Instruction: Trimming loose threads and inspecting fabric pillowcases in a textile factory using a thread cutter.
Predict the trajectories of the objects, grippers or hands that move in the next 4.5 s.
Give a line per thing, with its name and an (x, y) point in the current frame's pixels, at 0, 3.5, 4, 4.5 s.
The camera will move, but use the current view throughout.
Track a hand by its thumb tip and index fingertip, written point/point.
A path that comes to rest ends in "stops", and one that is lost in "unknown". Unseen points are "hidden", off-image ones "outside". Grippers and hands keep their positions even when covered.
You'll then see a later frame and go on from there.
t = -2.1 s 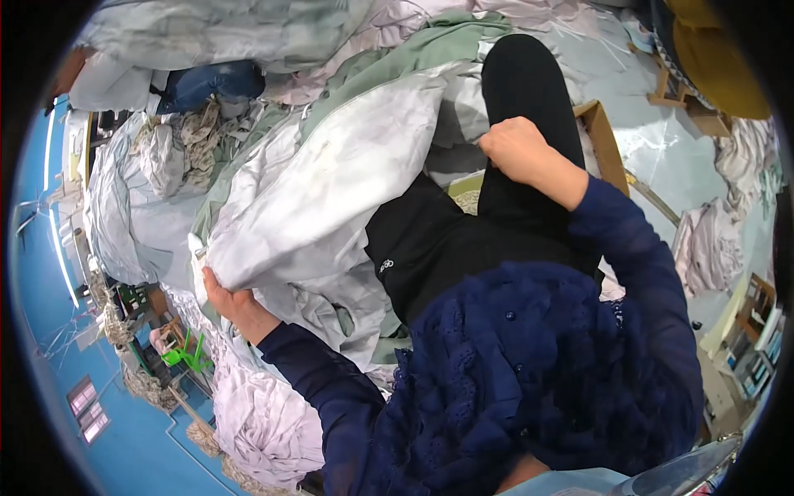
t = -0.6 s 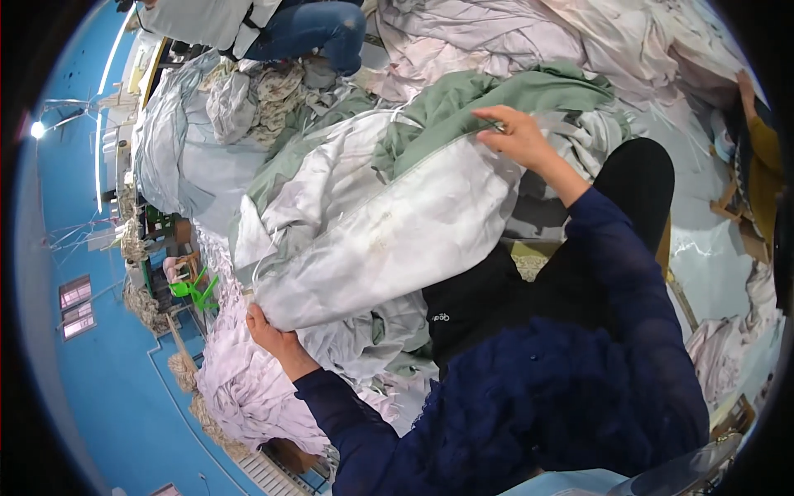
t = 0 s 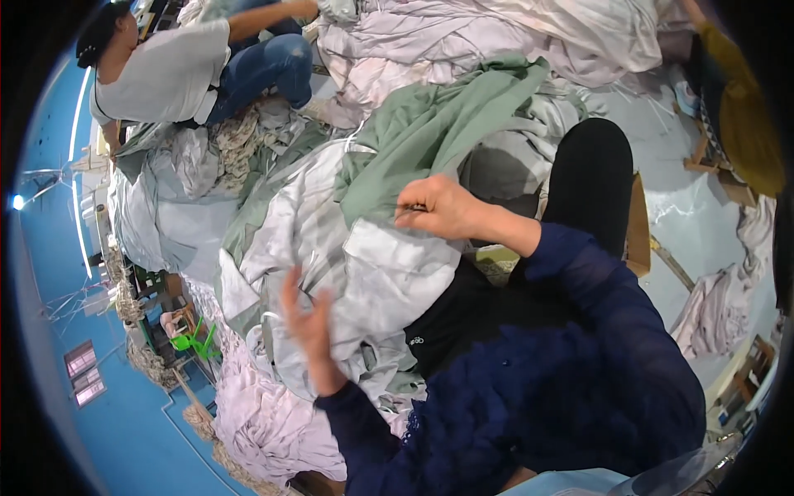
green and white patterned fabric cover: (397, 211) (282, 215) (214, 341) (281, 323)
black thread snips: hidden (361, 48) (374, 50) (386, 52)
left hand: (320, 297)/(290, 282) (305, 230)/(294, 228) (173, 471)/(174, 472) (267, 335)/(254, 334)
right hand: (402, 222)/(406, 213) (357, 85)/(351, 76) (96, 393)/(96, 361) (376, 83)/(387, 80)

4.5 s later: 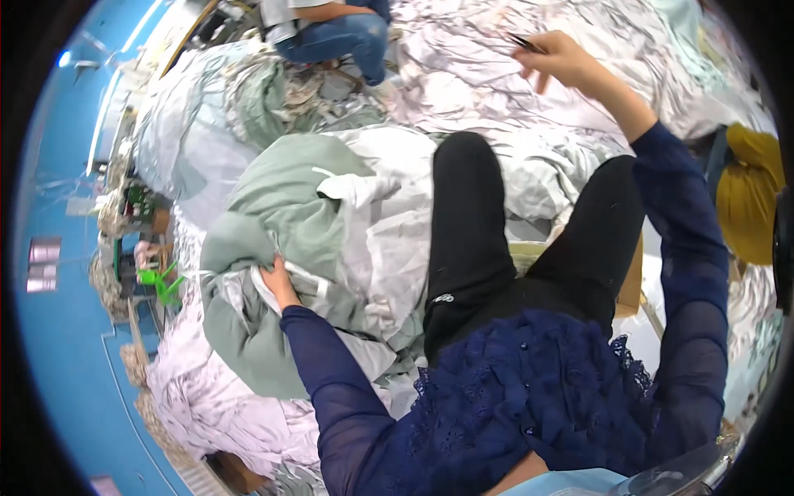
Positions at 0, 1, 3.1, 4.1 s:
green and white patterned fabric cover: (292, 254) (371, 120) (371, 120) hidden
green and white patterned fabric cover: (546, 167) (554, 179) (561, 64) (560, 190)
black thread snips: (527, 45) (546, 181) hidden (584, 250)
left hand: (272, 259)/(260, 254) (472, 123)/(467, 109) (387, 15)/outside (503, 136)/(509, 129)
right hand: (516, 57)/(518, 62) (544, 181)/(550, 180) (734, 103)/(731, 91) (567, 262)/(572, 239)

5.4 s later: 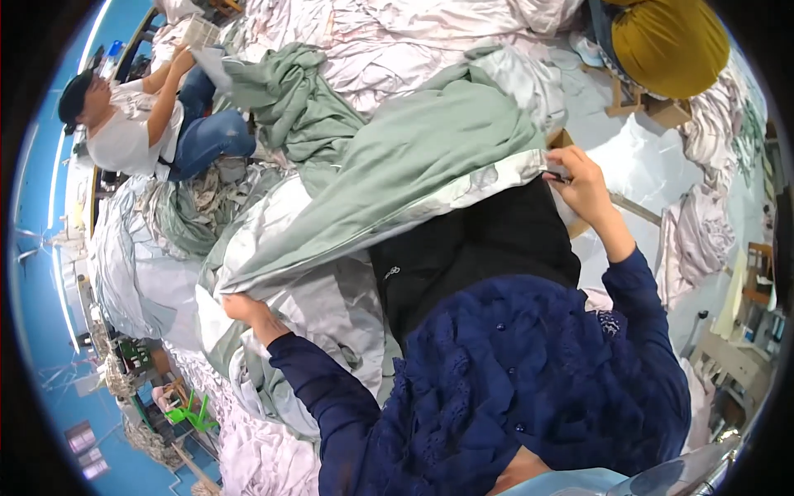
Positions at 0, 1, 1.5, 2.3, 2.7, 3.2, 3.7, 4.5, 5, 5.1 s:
green and white patterned fabric cover: (428, 161) (448, 131) (427, 120) (420, 122) (417, 117) (430, 116) (440, 112) (437, 115) stops
black thread snips: (557, 176) (571, 107) (505, 100) (508, 122) (513, 107) (562, 154) (507, 137) (517, 141) (495, 141) (504, 144)
left hand: (227, 283)/(229, 280) (391, 199)/(390, 197) (463, 139)/(458, 133) (458, 141)/(465, 145) (464, 133)/(470, 138) (460, 133)/(462, 138) (477, 134)/(482, 140) stops
right hand: (551, 179)/(554, 159) (537, 114)/(547, 112) (497, 109)/(502, 103) (487, 127)/(490, 129) (497, 111)/(497, 118) (549, 154)/(554, 162) (498, 143)/(503, 132) (495, 139)/(494, 127) (498, 149)/(496, 135) (500, 152)/(500, 142)

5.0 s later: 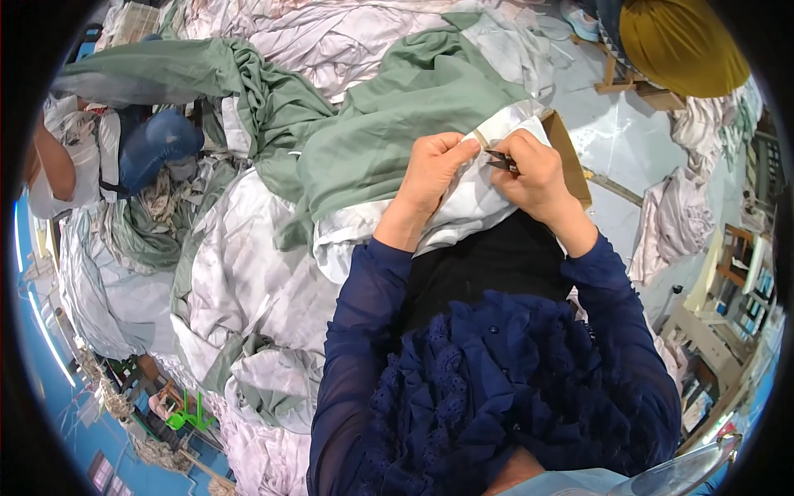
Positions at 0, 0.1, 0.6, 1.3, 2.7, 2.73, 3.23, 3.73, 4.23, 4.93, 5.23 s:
green and white patterned fabric cover: (422, 124) (420, 123) (417, 129) (418, 138) (411, 144) (412, 145) (410, 156) (402, 168) stops
black thread snips: (501, 160) (512, 166) (537, 162) (499, 178) hidden hidden (617, 187) (438, 229) (450, 226) (464, 206) (496, 245)
left hand: (475, 143)/(478, 155) (473, 141)/(478, 153) (463, 152)/(468, 163) (462, 163)/(452, 185) (425, 161)/(432, 177) (424, 162)/(431, 177) (419, 203)/(418, 211) (412, 201)/(414, 212) (416, 201)/(416, 212) (391, 184)/(394, 194) (392, 183)/(394, 192)
right hand: (503, 167)/(504, 154) (506, 172)/(509, 164) (512, 169)/(511, 174) (475, 185)/(480, 177) (697, 195)/(695, 204) (695, 197)/(694, 205) (604, 182)/(612, 161) (443, 230)/(424, 216) (444, 235)/(446, 228) (447, 222)/(455, 226) (483, 264)/(492, 262)

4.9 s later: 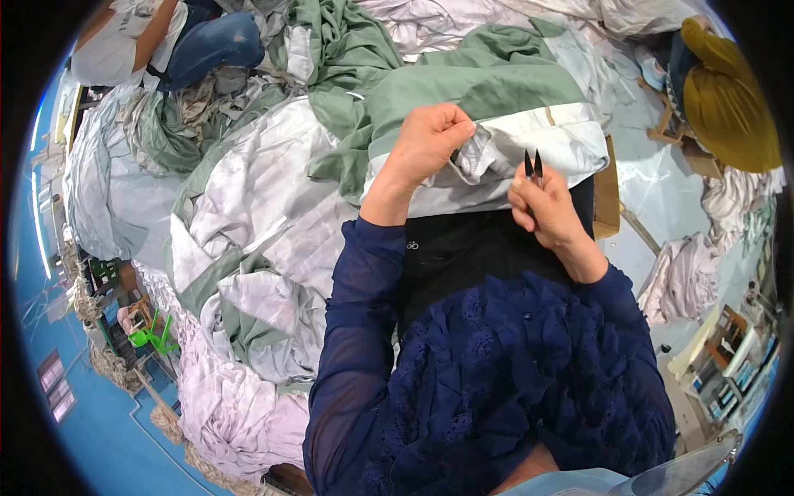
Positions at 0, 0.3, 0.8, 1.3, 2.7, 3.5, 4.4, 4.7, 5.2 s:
green and white patterned fabric cover: (484, 112) (485, 112) (484, 116) (482, 116) (499, 111) (519, 92) (515, 91) (524, 88) (520, 98)
black thread snips: (533, 169) (553, 214) hidden hidden (705, 233) (570, 142) (633, 171) (618, 137) (604, 117)
left hand: (472, 126)/(471, 137) (472, 127)/(470, 137) (469, 128)/(466, 136) (468, 122)/(468, 127) (470, 128)/(467, 135) (540, 129)/(539, 133) (539, 125)/(536, 129) (543, 127)/(538, 130) (443, 141)/(445, 142)
right hand: (514, 178)/(520, 185) (537, 228)/(544, 230) (650, 250)/(653, 249) (573, 211)/(571, 198) (701, 225)/(698, 227) (564, 152)/(569, 127) (630, 169)/(638, 157) (612, 137)/(614, 122) (595, 117)/(594, 100)

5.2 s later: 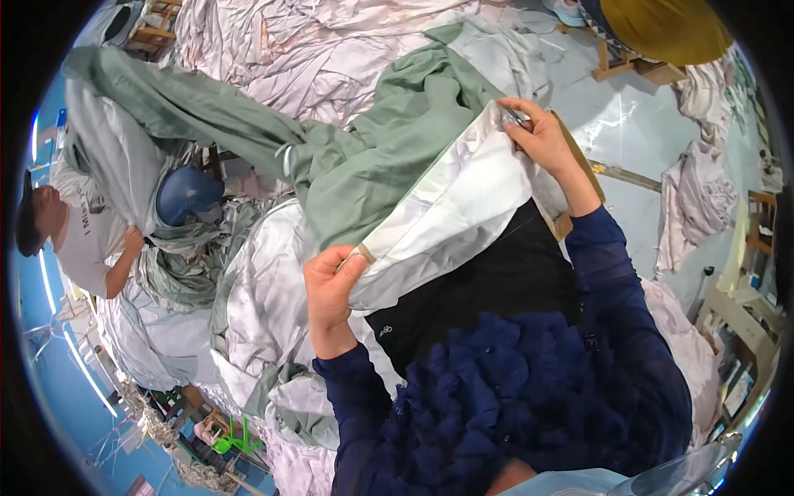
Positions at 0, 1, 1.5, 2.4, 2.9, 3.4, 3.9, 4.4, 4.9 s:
green and white patterned fabric cover: (416, 167) (424, 169) (436, 164) stops
black thread snips: (519, 119) (519, 101) (517, 116) (512, 145) (509, 146) (506, 146) (506, 147) (512, 143) (515, 144)
left hand: (362, 257)/(366, 253) (317, 266)/(321, 266) (448, 182)/(425, 146) (469, 135)/(476, 145) (468, 135)/(477, 142) (467, 135)/(475, 140) (469, 135)/(476, 145) stops
right hand: (509, 126)/(500, 106) (501, 117)/(506, 124) (494, 134)/(498, 141) (508, 155)/(500, 133) (502, 158)/(496, 135) (500, 159)/(495, 136) (499, 158)/(495, 136) (501, 153)/(501, 139) (485, 146)/(491, 135)

